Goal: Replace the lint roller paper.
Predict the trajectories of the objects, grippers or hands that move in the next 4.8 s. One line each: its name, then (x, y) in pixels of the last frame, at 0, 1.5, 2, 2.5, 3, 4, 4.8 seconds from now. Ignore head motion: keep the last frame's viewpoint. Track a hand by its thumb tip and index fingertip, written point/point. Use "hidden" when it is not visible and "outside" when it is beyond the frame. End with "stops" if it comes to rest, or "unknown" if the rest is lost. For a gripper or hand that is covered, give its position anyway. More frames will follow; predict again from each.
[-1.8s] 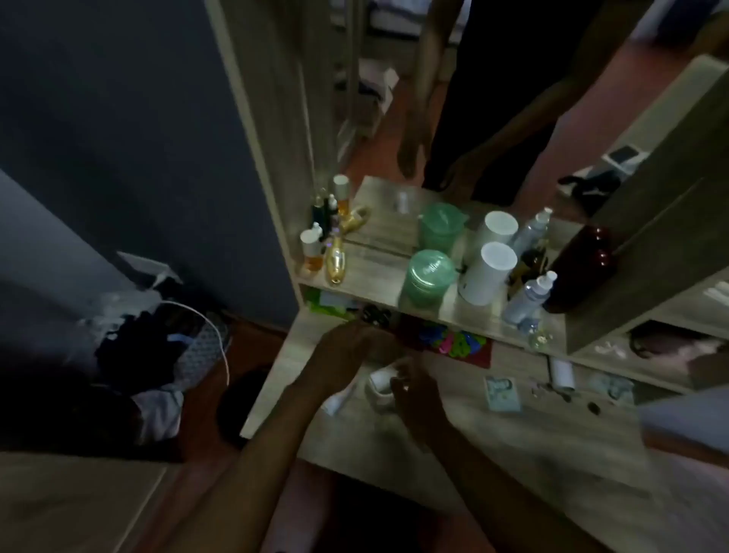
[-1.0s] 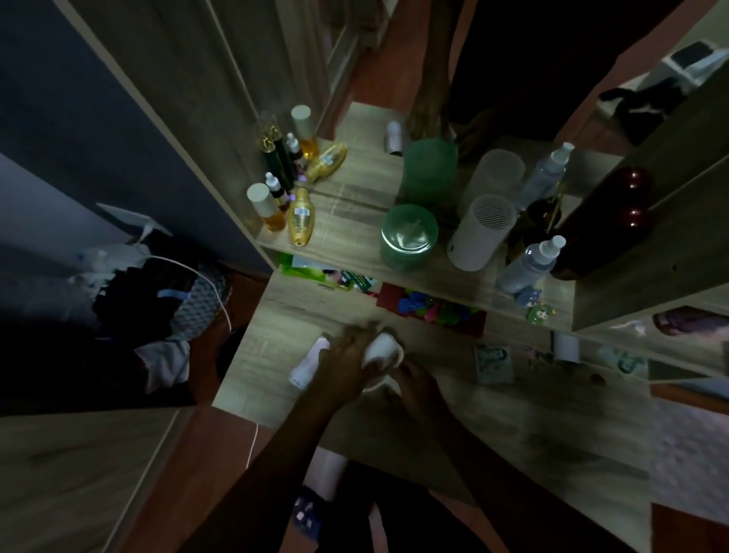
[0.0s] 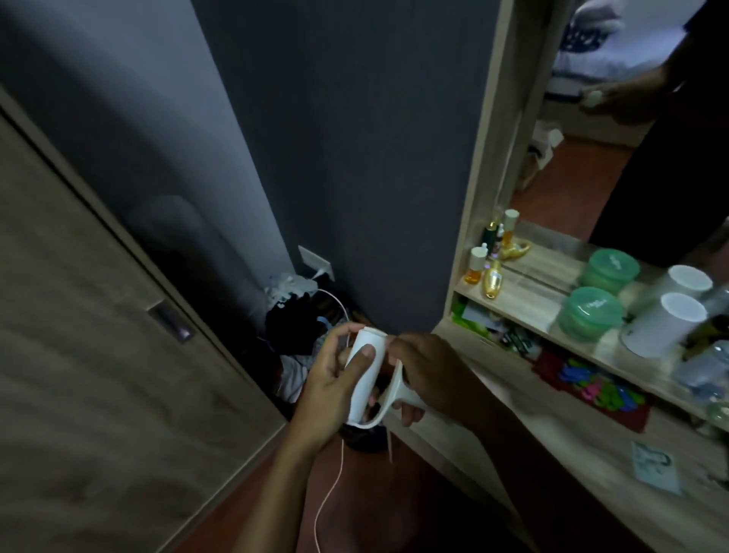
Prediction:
white lint roller handle: (399, 390) (541, 395) (551, 435) stops
plain white used lint roll: (364, 374) (483, 346) (510, 371) (511, 377) (514, 386) (497, 352) (497, 343)
round white end cap: (372, 331) (479, 318) (503, 347) (505, 351) (508, 359) hidden (528, 382)
left hand: (373, 348)/(372, 330) (479, 325)/(471, 320) (505, 353)/(499, 345) (507, 360)/(502, 346) (512, 369)/(510, 355) (483, 337)/(477, 334) (492, 336)/(468, 330)
right hand: (383, 361)/(385, 350) (527, 366)/(522, 381) (536, 402)/(530, 432) (528, 410)/(525, 415) (515, 361)/(507, 358) (524, 369)/(517, 371) (514, 374)/(498, 372)

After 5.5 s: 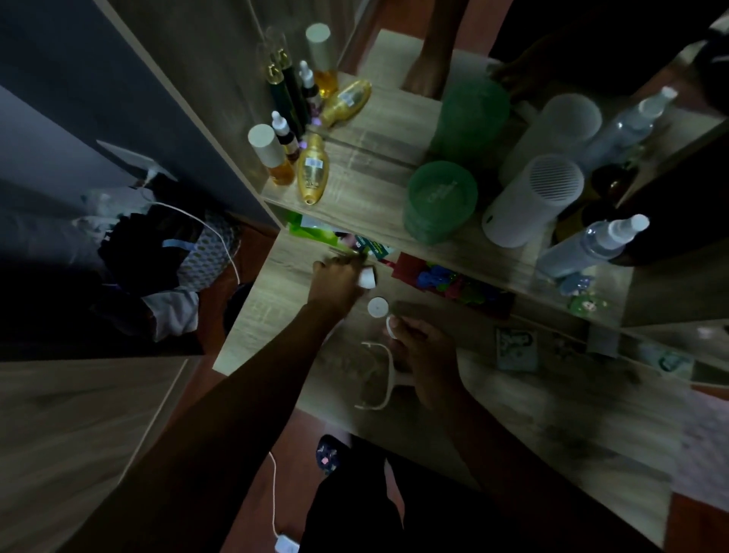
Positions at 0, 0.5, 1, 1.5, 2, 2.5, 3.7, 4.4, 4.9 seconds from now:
plain white used lint roll: (363, 277) (339, 286) stops
lint roll refill: (319, 334) (319, 334) (327, 327) (319, 326) (297, 342) (281, 363) (275, 335) (256, 339) (260, 335)
round white end cap: (378, 307) (378, 307) (378, 307) (378, 307) hidden hidden (376, 311) (354, 317) (287, 350)
round white end cap: (393, 326) (377, 327) (367, 328) (361, 325) (314, 314) (288, 326) hidden hidden hidden
pink cartoon-printed wrapper: (319, 334) (319, 334) (327, 327) (319, 326) (297, 342) (281, 363) (271, 332) (253, 338) (256, 333)
left hand: (364, 286)/(364, 260) (298, 298)/(299, 284) (332, 345)/(313, 335) (323, 340)/(307, 328) (315, 364)/(304, 337) (304, 386)/(295, 355) (290, 330)/(258, 309) (252, 324)/(257, 317) (257, 318)/(256, 313)
right hand: (392, 322)/(390, 320) (380, 323)/(378, 320) (368, 329)/(367, 322) (363, 324)/(362, 316) (328, 330)/(321, 312) (303, 342)/(294, 325) (373, 311)/(369, 297) (357, 319)/(360, 308) (291, 348)/(294, 333)

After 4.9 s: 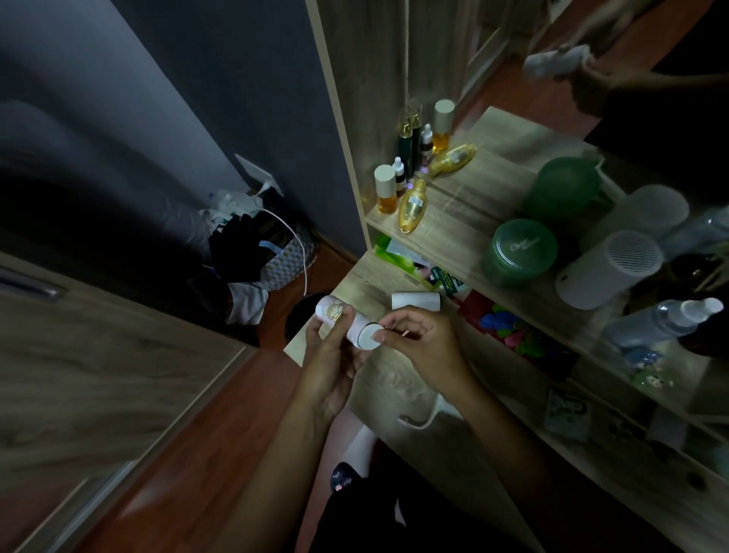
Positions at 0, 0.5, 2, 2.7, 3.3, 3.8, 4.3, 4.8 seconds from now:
white lint roller handle: (441, 404) (441, 404) (441, 404) (423, 350) (426, 337) (434, 333) (436, 322) (431, 318)
lint roll refill: (347, 323) (352, 321) (354, 314) (344, 327) (367, 330) (380, 327) (391, 320) (388, 312)
round white end cap: (371, 336) (371, 334) (375, 337) (364, 353) hidden hidden hidden hidden
pink cartoon-printed wrapper: (345, 320) (349, 319) (353, 312) (342, 324) (366, 326) (378, 323) (390, 318) (388, 310)
left hand: (355, 306)/(345, 306) (356, 306)/(353, 305) (368, 311)/(342, 294) (360, 322)/(338, 303) (383, 337)/(360, 296) (394, 339)/(380, 292) (405, 334)/(395, 281) (394, 332)/(375, 252)
right hand: (373, 337)/(379, 325) (378, 329)/(385, 321) (421, 359)/(425, 360) (416, 319)/(425, 345) (412, 297)/(430, 327) (421, 292)/(430, 319) (419, 280)/(424, 294) (418, 274)/(436, 296)

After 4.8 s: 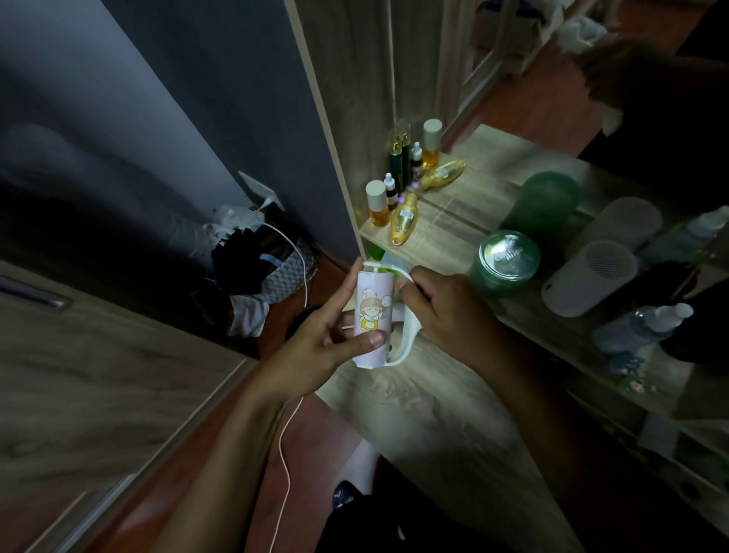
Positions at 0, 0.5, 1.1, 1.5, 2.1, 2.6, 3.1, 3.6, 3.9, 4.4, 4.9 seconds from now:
white lint roller handle: (412, 323) (418, 325) (411, 324) (405, 329) (401, 336) (405, 341) (407, 340) (423, 349) (441, 358) (450, 380) (449, 386)
lint roll refill: (374, 318) (376, 318) (375, 301) (370, 305) (374, 309) (376, 315) (381, 316) (405, 340) (415, 351) (429, 366) (430, 373)
pink cartoon-printed wrapper: (374, 316) (376, 317) (375, 301) (370, 305) (372, 310) (374, 317) (378, 317) (382, 326) (395, 333) (373, 338) (374, 342)
left hand: (379, 336)/(361, 261) (379, 337)/(368, 261) (375, 317)/(367, 289) (377, 329)/(360, 295) (357, 318)/(356, 304) (363, 323)/(360, 316) (357, 319)/(362, 322) (345, 312)/(347, 319) (349, 319)/(357, 321) (355, 335)/(357, 336) (360, 339)/(353, 335)
right hand: (402, 282)/(418, 302) (408, 283)/(423, 303) (409, 288)/(409, 305) (404, 292)/(404, 311) (402, 298)/(400, 311) (403, 304)/(402, 319) (405, 305)/(406, 322) (424, 319)/(428, 340) (440, 330)/(439, 348) (451, 357)/(447, 377) (452, 368)/(456, 380)

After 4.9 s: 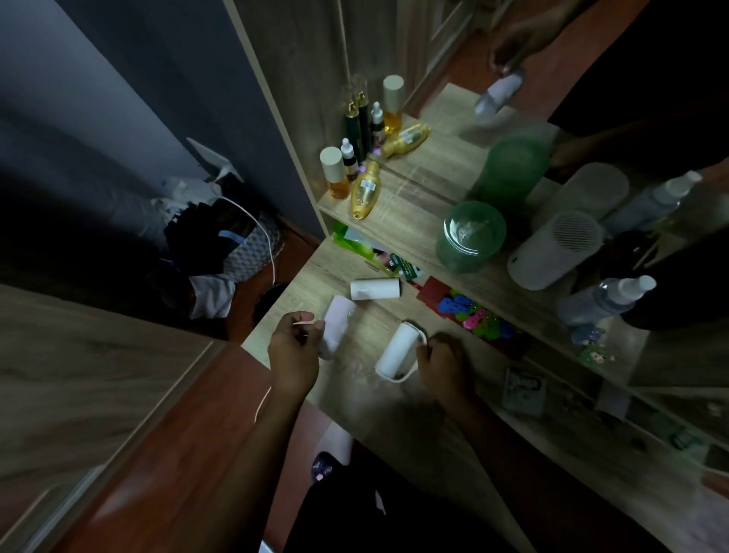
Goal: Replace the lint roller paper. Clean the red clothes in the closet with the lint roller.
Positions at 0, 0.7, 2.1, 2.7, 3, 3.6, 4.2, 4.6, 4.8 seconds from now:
white lint roller handle: (416, 364) (406, 349) (406, 349) (406, 349) (406, 349) (406, 349) (411, 370) (280, 306) (117, 271)
plain white used lint roll: (375, 290) (345, 297) hidden (274, 321) (274, 321) hidden hidden hidden hidden
lint roll refill: (398, 351) (386, 355) (386, 355) (386, 355) (386, 355) (386, 355) (393, 352) (269, 278) (105, 240)
pink cartoon-printed wrapper: (336, 325) (267, 336) hidden (271, 311) hidden hidden hidden hidden hidden
left hand: (321, 323)/(314, 319) (253, 346)/(243, 337) unknown
right hand: (420, 345)/(424, 356) (367, 323)/(367, 293) unknown

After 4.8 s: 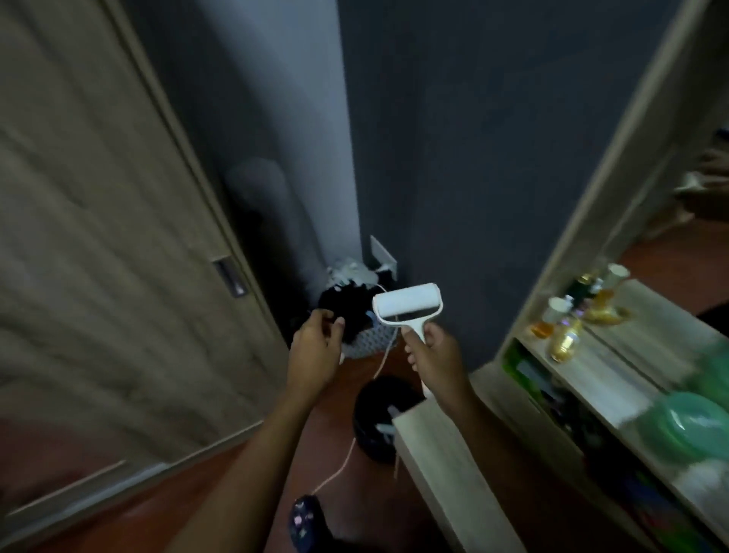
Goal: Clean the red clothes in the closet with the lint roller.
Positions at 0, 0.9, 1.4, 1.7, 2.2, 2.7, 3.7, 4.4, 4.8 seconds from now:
white lint roller handle: (416, 325) (212, 227) (187, 229) (155, 237) (62, 250) outside outside outside outside
lint roll refill: (407, 301) (210, 212) (178, 214) (144, 222) (48, 239) outside outside outside outside
wooden sliding closet door: (114, 262) (33, 164) outside outside outside outside outside stops
red long-sleeved top: hidden hidden hidden hidden (51, 220) (51, 220) (18, 254) outside outside
left hand: (340, 319)/(333, 318) (216, 265)/(212, 280) (186, 275)/(180, 290) (130, 295)/(121, 306) (18, 334)/(22, 344) outside outside outside outside
right hand: (405, 328)/(412, 347) (221, 243)/(222, 248) (190, 242)/(200, 252) (162, 253)/(170, 260) (78, 268)/(85, 273) outside outside outside outside/(5, 279)

